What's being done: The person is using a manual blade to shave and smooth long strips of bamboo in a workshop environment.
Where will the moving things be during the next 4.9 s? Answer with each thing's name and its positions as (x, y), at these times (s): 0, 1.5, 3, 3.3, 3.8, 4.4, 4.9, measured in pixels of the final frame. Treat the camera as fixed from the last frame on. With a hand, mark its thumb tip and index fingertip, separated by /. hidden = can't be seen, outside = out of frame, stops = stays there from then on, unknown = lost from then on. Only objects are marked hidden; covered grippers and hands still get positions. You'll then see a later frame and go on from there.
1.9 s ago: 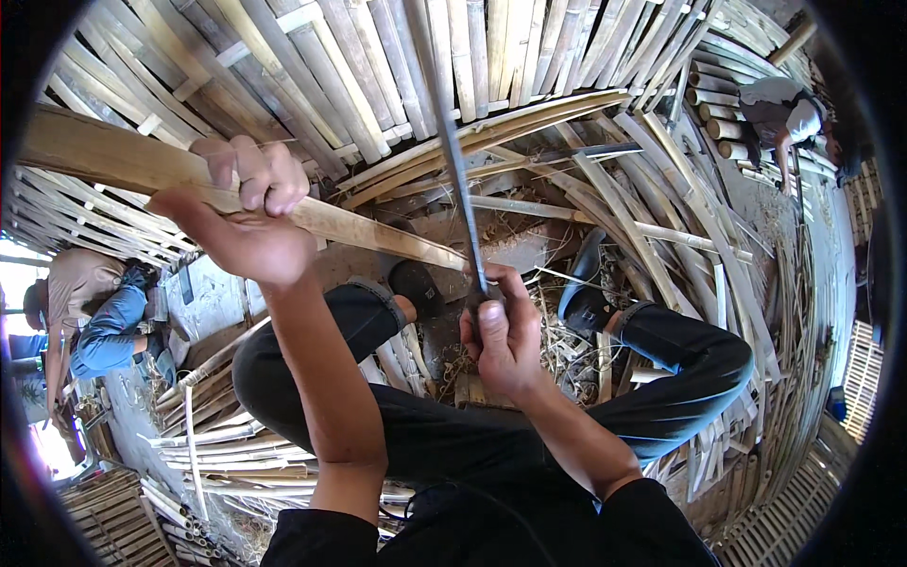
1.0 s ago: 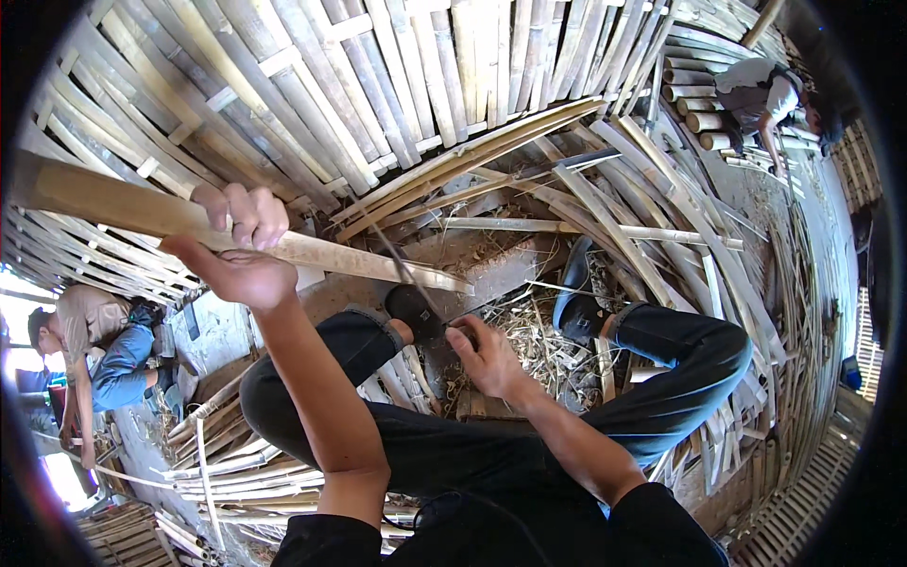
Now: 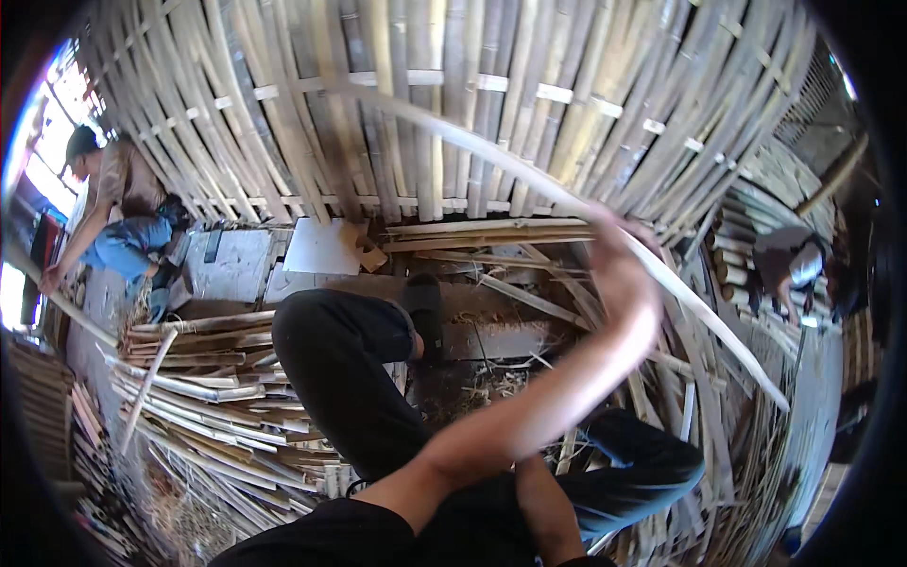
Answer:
machete with dark handle: hidden (467, 349) (468, 341) (472, 339) (521, 372) (505, 323) (454, 310)
plain pale bamboo strip: (581, 208) (636, 350) stops
bamboo strip with dark patch: (496, 259) (507, 228) (433, 147) (431, 131) (457, 200) (391, 228) (399, 207)
left hand: (595, 221)/(616, 230) (500, 231)/(502, 214) (447, 64)/(392, 43) (441, 44)/(425, 48) (433, 71)/(424, 60) (350, 34)/(404, 74) (320, 68)/(352, 85)
right hand: (496, 394)/(493, 392) (460, 379)/(461, 403) (459, 376)/(468, 392) (464, 379)/(476, 389) (517, 404)/(530, 401) (508, 387)/(513, 394) (463, 334)/(451, 363)

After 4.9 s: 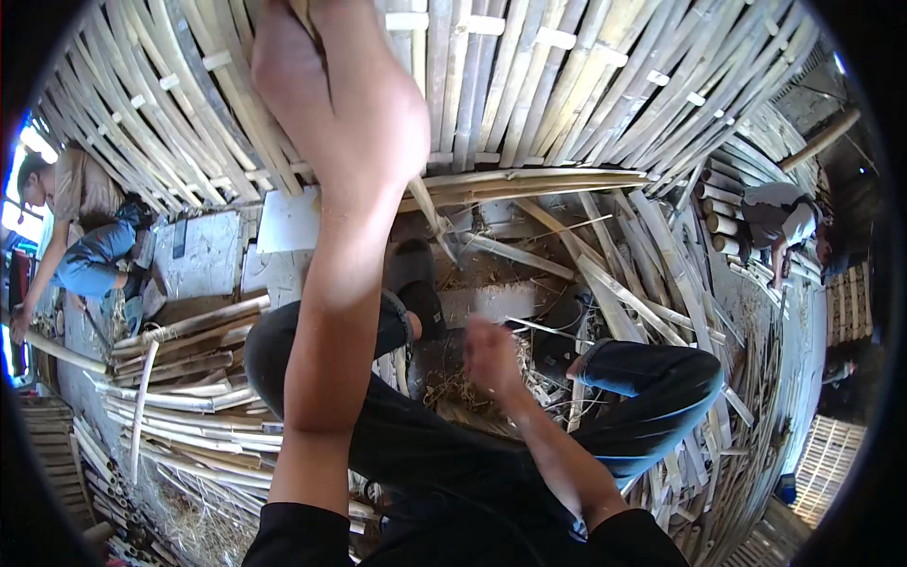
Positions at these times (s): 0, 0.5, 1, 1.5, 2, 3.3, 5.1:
machete with dark handle: (469, 291) (704, 183) (568, 134) (527, 267) (471, 290) (492, 279) (569, 192)
bamboo strip with dark patch: (415, 184) (395, 151) (340, 99) (360, 88) (408, 77) (384, 160) (317, 219)
left hand: outside/(351, 9) (282, 5)/(337, 55) (317, 15)/(366, 62) (357, 33)/(394, 81) (367, 17)/(408, 68) (230, 19)/(256, 62) (115, 113)/(190, 97)
right hand: (484, 319)/(470, 350) (627, 298)/(566, 294) (568, 262)/(542, 289) (517, 322)/(523, 328) (471, 333)/(480, 332) (493, 330)/(499, 332) (579, 271)/(547, 270)

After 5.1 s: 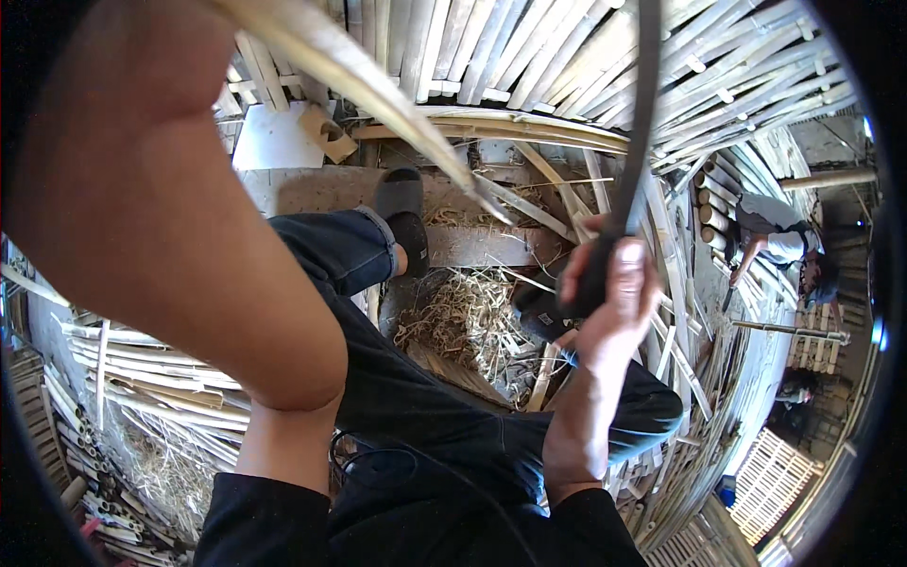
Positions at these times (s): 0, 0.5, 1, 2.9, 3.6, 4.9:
machete with dark handle: (638, 149) (704, 198) (501, 224) (463, 214) (473, 256) (449, 123)
bamboo strip with dark patch: (361, 85) (443, 79) (506, 82) (359, 62) (390, 64) outside
right hand: (636, 239)/(590, 227) (680, 267)/(624, 237) (512, 259)/(514, 284) (485, 250)/(480, 278) (467, 269)/(460, 288) (471, 224)/(453, 251)

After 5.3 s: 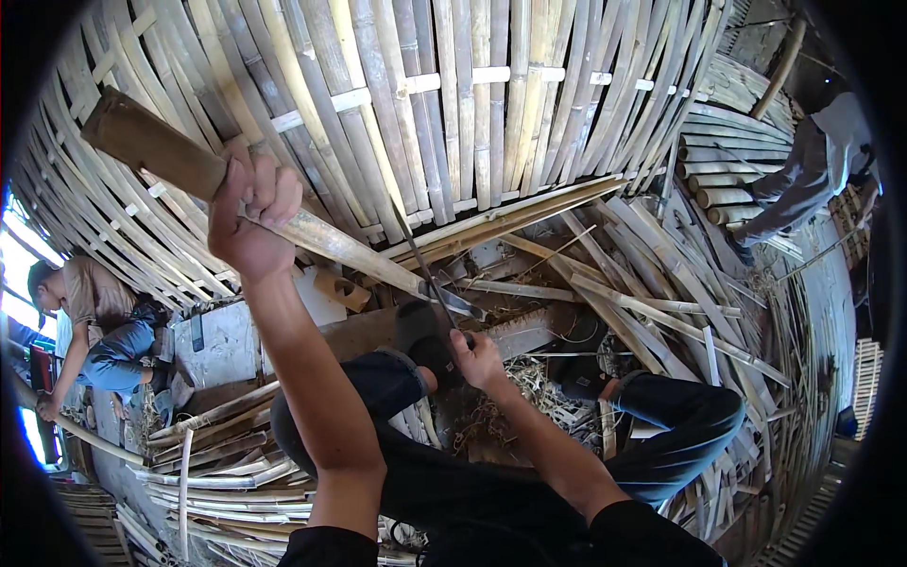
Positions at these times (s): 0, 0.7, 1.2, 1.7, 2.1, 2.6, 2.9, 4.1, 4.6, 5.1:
machete with dark handle: (429, 279) (448, 305) (392, 285) (481, 314) (440, 305) (513, 337) (515, 316) (515, 350) (505, 347) (519, 353)
bamboo strip with dark patch: (315, 234) (315, 232) (305, 233) (331, 232) (320, 248) (286, 268) (273, 303) (280, 325) (292, 354) (291, 337)
left hand: (233, 159)/(241, 196) (229, 162)/(236, 196) (217, 162)/(227, 197) (238, 157)/(244, 191) (208, 189)/(214, 213) (146, 219)/(156, 212) (87, 280)/(97, 280) (107, 302)/(118, 304) (101, 374)/(113, 347) (73, 343)/(101, 310)
right hand: (452, 329)/(459, 343) (461, 334)/(465, 335) (426, 337)/(432, 326) (487, 337)/(494, 342) (456, 331)/(462, 329) (523, 359)/(524, 368) (531, 345)/(533, 351) (526, 379)/(533, 389) (529, 376)/(535, 383) (538, 383)/(546, 391)

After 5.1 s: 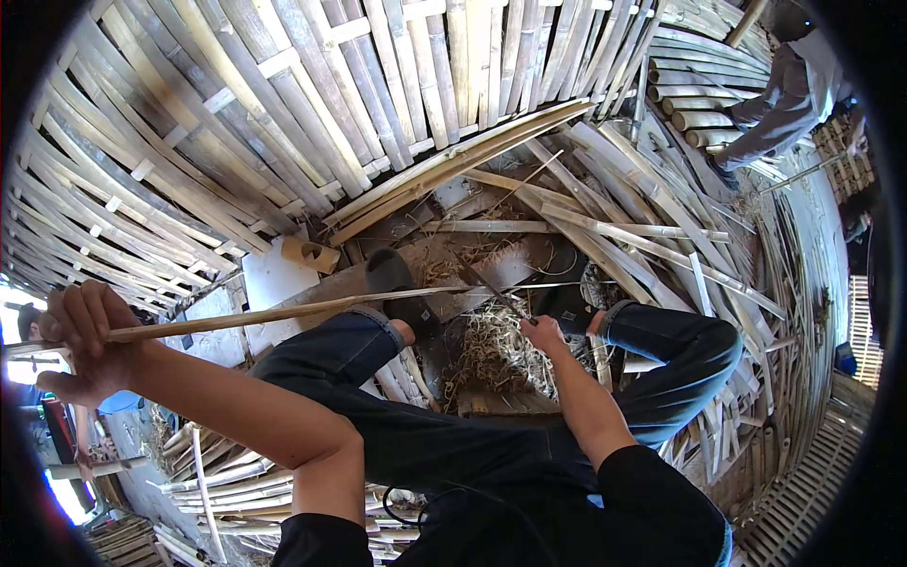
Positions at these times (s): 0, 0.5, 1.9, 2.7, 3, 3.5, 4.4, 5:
machete with dark handle: (497, 292) (485, 256) (479, 239) (487, 256) (499, 249) (506, 271) (514, 269) (517, 268)
bamboo strip with dark patch: (234, 320) (234, 318) (240, 321) (213, 233) (245, 166) (301, 132) (306, 109) (303, 128)
left hand: (48, 385)/(62, 345) (79, 358)/(78, 354) (75, 349)/(78, 348) (72, 231)/(89, 172) (230, 113)/(158, 111) (316, 187)/(289, 128) (273, 112)/(280, 90) (265, 42)/(291, 49)
right hand: (521, 321)/(531, 329) (506, 297)/(514, 306) (495, 294)/(498, 307) (507, 300)/(516, 314) (513, 295)/(520, 310) (518, 309)/(525, 321) (526, 311)/(534, 320) (528, 305)/(538, 321)

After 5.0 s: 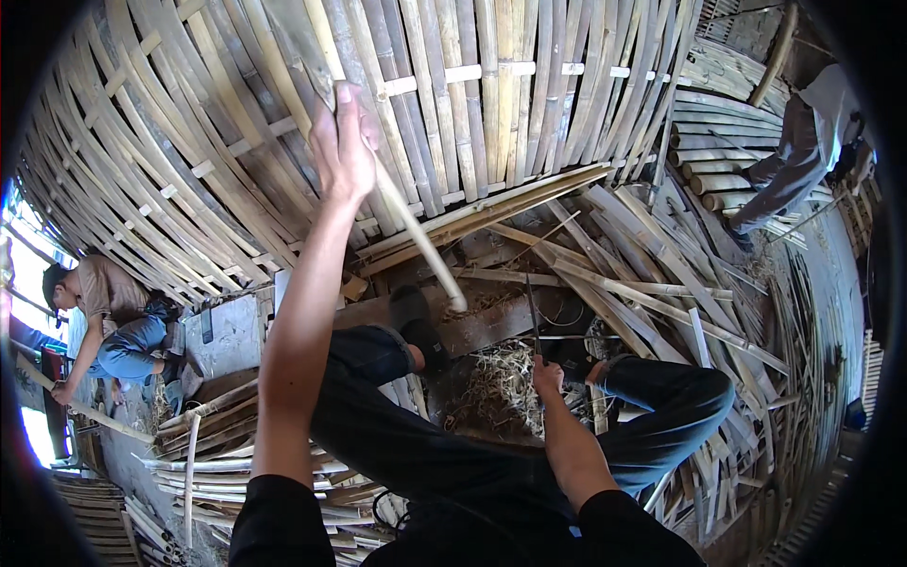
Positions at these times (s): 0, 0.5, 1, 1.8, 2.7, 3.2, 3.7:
machete with dark handle: (534, 318) (563, 292) (561, 237) (514, 344) (509, 344) (507, 350) (503, 263)
bamboo strip with dark patch: (368, 159) (398, 190) (406, 221) (371, 229) (354, 239) (366, 243) (347, 242)
left hand: (350, 89)/(367, 97) (430, 189)/(415, 191) (419, 192)/(425, 180) (324, 188)/(349, 217) (323, 200)/(348, 225) (322, 193)/(344, 220) (322, 199)/(342, 229)
right hand: (540, 353)/(548, 371) (557, 323)/(559, 339) (557, 283)/(553, 301) (513, 358)/(523, 377) (515, 364)/(522, 383) (508, 365)/(516, 380) (510, 311)/(510, 331)

